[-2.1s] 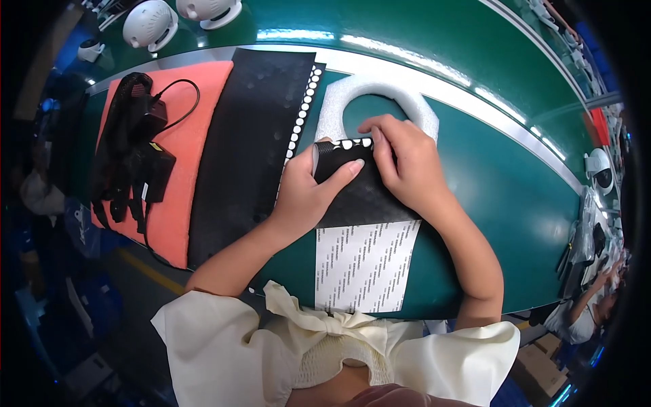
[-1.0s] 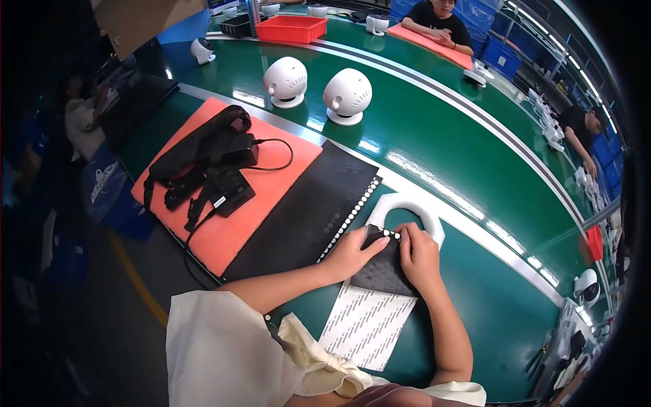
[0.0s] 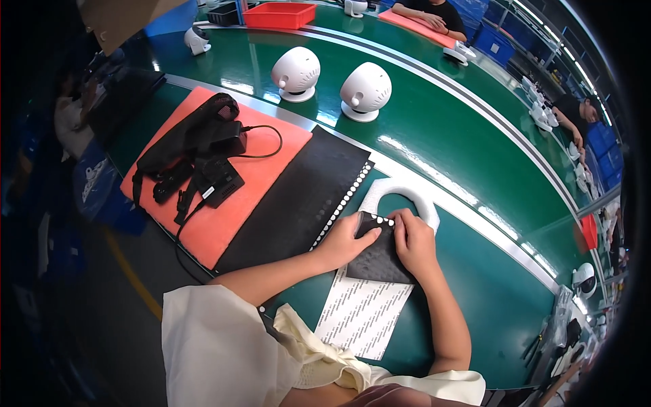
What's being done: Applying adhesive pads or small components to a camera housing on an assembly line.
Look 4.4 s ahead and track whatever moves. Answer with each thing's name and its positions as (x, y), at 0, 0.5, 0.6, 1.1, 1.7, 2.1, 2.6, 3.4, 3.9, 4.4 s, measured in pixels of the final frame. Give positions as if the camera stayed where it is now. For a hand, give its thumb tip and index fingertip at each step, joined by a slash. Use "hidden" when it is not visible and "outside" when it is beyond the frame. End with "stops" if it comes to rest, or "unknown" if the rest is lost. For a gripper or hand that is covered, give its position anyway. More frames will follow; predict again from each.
black sheet of adhesive pads: (379, 249) (379, 250) (379, 250) (385, 255) (384, 259) (384, 257) (391, 284) (375, 270) (377, 268) (399, 272)
white round camera housing: (365, 91) (365, 91) (365, 91) (365, 91) (416, 116) (438, 148) (421, 209) (404, 207) stops
left hand: (379, 231)/(373, 229) (377, 232)/(373, 226) (378, 232)/(373, 226) (374, 235)/(370, 229) (370, 237)/(365, 227) (369, 242)/(366, 234) (374, 268)/(365, 265) (369, 274)/(355, 264) (371, 280)/(361, 264) (379, 277)/(365, 262)
right hand: (398, 219)/(394, 218) (396, 221)/(394, 219) (396, 221)/(394, 219) (404, 209)/(398, 211) (385, 145)/(393, 142) (457, 133)/(438, 135) (435, 227)/(428, 233) (391, 279)/(390, 263) (394, 277)/(397, 270) (417, 171)/(414, 147)

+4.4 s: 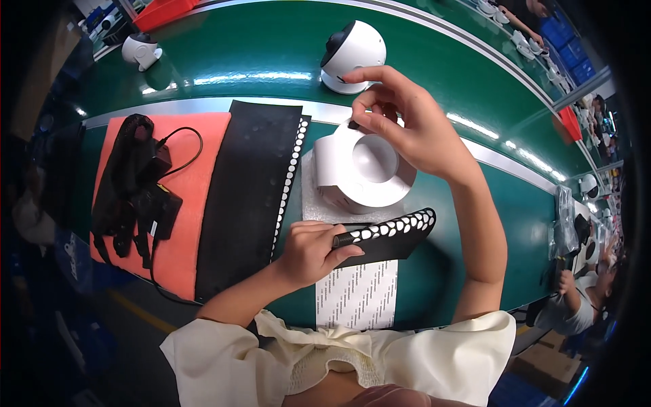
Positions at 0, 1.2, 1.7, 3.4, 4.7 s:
black sheet of adhesive pads: (384, 239) (382, 236) (379, 235) (370, 242) (376, 239)
right hand: (364, 117)/(350, 87) (398, 121)/(396, 126) (397, 145)/(406, 144) (385, 204)/(382, 175) (408, 187)/(408, 188)

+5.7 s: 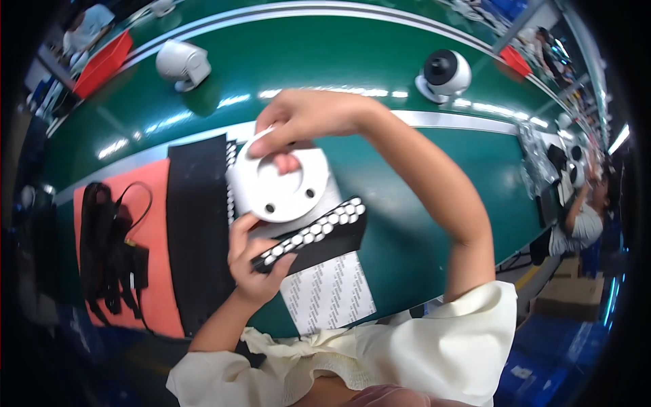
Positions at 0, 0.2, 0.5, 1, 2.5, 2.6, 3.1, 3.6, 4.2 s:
black sheet of adhesive pads: (313, 237) (317, 251) (322, 249) (325, 248) (331, 254) (335, 255) (330, 269) (318, 249) (306, 253)
white round camera housing: (279, 178) (276, 186) (318, 50) (368, 64) (343, 57) stops
white round camera housing: (183, 64) (183, 64) (183, 64) (183, 64) (261, 71) (259, 93) (264, 194) (280, 176) (280, 176)
left hand: (294, 255)/(277, 248) (297, 271)/(283, 262) (302, 270)/(290, 259) (306, 267)/(297, 255) (319, 277)/(305, 266) (317, 279)/(305, 268) (318, 294)/(303, 281) (290, 256)/(277, 259) (294, 259)/(288, 243)
right hand: (255, 146)/(268, 156) (255, 163)/(269, 162) (321, 105)/(315, 95) (355, 103)/(367, 100) (301, 37)/(292, 51) (320, 48)/(303, 60) (321, 208)/(313, 211) (369, 225)/(359, 193) (335, 243)/(334, 226)

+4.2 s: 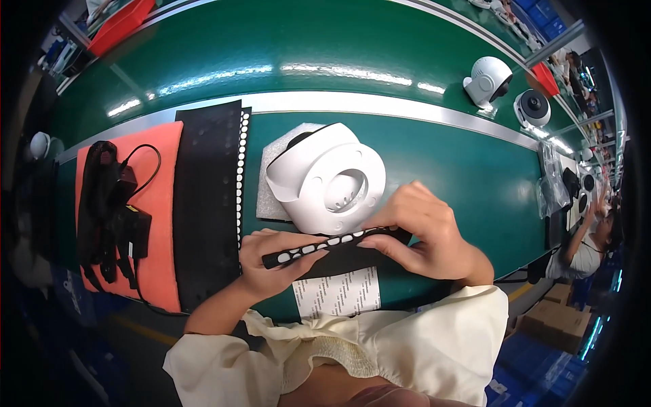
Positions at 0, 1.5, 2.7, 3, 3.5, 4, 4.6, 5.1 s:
black sheet of adhesive pads: (338, 251) (328, 221) (323, 212) (323, 213) (335, 209) (327, 206) (328, 201) (323, 201)
white round camera housing: (325, 178) (325, 178) (325, 178) (325, 178) (325, 178) (301, 156) stops
right hand: (371, 246)/(375, 230) (375, 207)/(368, 176) (372, 204)/(366, 165) (375, 202)/(371, 172) (377, 164)/(379, 123) (334, 148)/(322, 127) (366, 136)/(362, 122) (356, 147)/(354, 133)

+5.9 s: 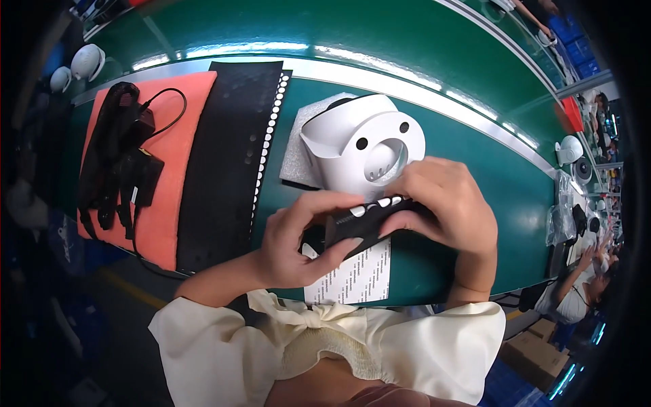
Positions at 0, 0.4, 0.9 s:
black sheet of adhesive pads: (368, 222) (357, 235) (355, 240)
left hand: (355, 240)/(350, 199) (339, 227)/(336, 214) (340, 228)/(331, 219)
right hand: (383, 230)/(392, 195) (380, 226)/(386, 198) (373, 231)/(378, 216)

